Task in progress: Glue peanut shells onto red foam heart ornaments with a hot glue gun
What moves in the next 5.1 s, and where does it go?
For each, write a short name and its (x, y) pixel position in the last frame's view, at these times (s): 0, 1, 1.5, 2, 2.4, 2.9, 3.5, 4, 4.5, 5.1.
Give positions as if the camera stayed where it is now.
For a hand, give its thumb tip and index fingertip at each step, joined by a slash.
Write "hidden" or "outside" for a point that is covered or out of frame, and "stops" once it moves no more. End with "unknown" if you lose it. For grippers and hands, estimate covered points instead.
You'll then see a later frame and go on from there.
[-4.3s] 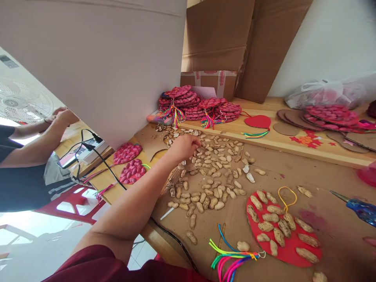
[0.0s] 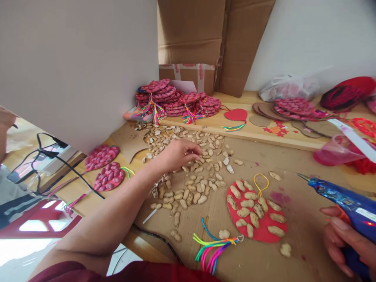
left hand: (200, 158)/(201, 156) (196, 168)/(196, 170) (206, 175)/(206, 176) (267, 231)/(259, 234) (266, 232)/(258, 232) (265, 239)/(265, 234) (265, 236)/(263, 234) (266, 219)/(265, 223) (283, 228)/(270, 226) (262, 209)/(255, 213)

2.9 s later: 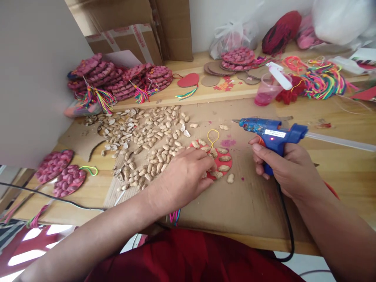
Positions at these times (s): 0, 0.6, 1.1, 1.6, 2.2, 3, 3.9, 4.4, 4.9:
blue hot glue gun: (272, 136) (272, 136) (272, 137) (272, 136) (271, 136) (271, 135) (271, 134) (274, 130) (270, 124)
left hand: (213, 177)/(213, 174) (215, 175)/(214, 174) (212, 162)/(212, 166) (226, 164)/(218, 167) (206, 155)/(203, 161) (197, 198)/(195, 201) unknown
right hand: (251, 144)/(253, 145) (251, 143)/(252, 144) (251, 143)/(253, 144) (251, 143)/(252, 144) (252, 143)/(253, 144) (251, 143)/(253, 142) (253, 144)/(252, 141) (258, 142)/(256, 137) (250, 135)/(248, 131)

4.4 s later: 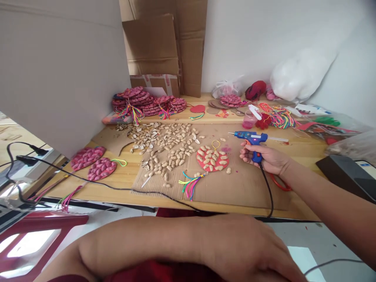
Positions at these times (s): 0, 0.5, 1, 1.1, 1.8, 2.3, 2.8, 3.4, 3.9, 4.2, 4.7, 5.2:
right hand: (245, 148)/(243, 145) (240, 144)/(239, 141) stops

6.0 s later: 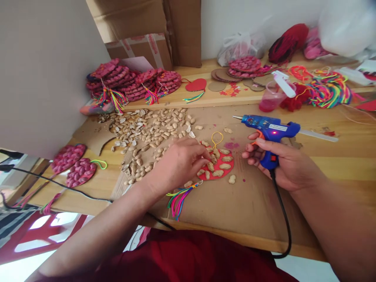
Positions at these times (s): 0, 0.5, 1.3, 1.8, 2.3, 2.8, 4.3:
left hand: (206, 158)/(208, 161) (216, 164)/(215, 167) (216, 157)/(218, 161) (211, 158)/(213, 164) (190, 161)/(193, 161) (193, 160)/(197, 161) (193, 162)/(198, 163)

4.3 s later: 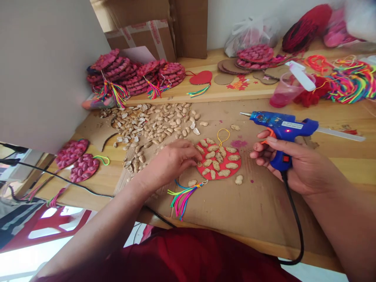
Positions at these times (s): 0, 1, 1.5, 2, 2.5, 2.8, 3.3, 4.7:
blue hot glue gun: (285, 129) (284, 130) (286, 130) (288, 130) (280, 132) (277, 133) stops
peanut shell: (199, 163) (199, 159) (197, 159) (208, 163) hidden hidden hidden hidden
left hand: (197, 160)/(202, 162) (196, 157)/(200, 158) (193, 152)/(196, 153) (209, 157)/(209, 157) (234, 158)/(229, 157) (233, 156)/(228, 157) (232, 154)/(227, 155) (234, 161)/(227, 163)
right hand: (262, 140)/(260, 137) (261, 139)/(260, 137) (263, 139)/(262, 138) (263, 138)/(262, 136) (258, 142)/(259, 138) (254, 144)/(257, 139) stops

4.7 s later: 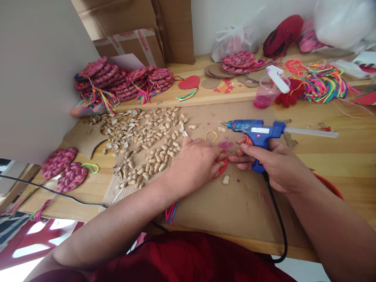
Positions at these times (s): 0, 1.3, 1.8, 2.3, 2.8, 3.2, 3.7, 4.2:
blue hot glue gun: (257, 134) (258, 134) (258, 134) (257, 134) (260, 134) (263, 132) (264, 130) (266, 131)
left hand: (221, 161)/(214, 164) (209, 171)/(209, 172) (215, 172)/(214, 173) (217, 169)/(215, 171) (202, 171)/(199, 173) (196, 178)/(197, 179) (200, 168)/(205, 160) (221, 170)/(218, 166)

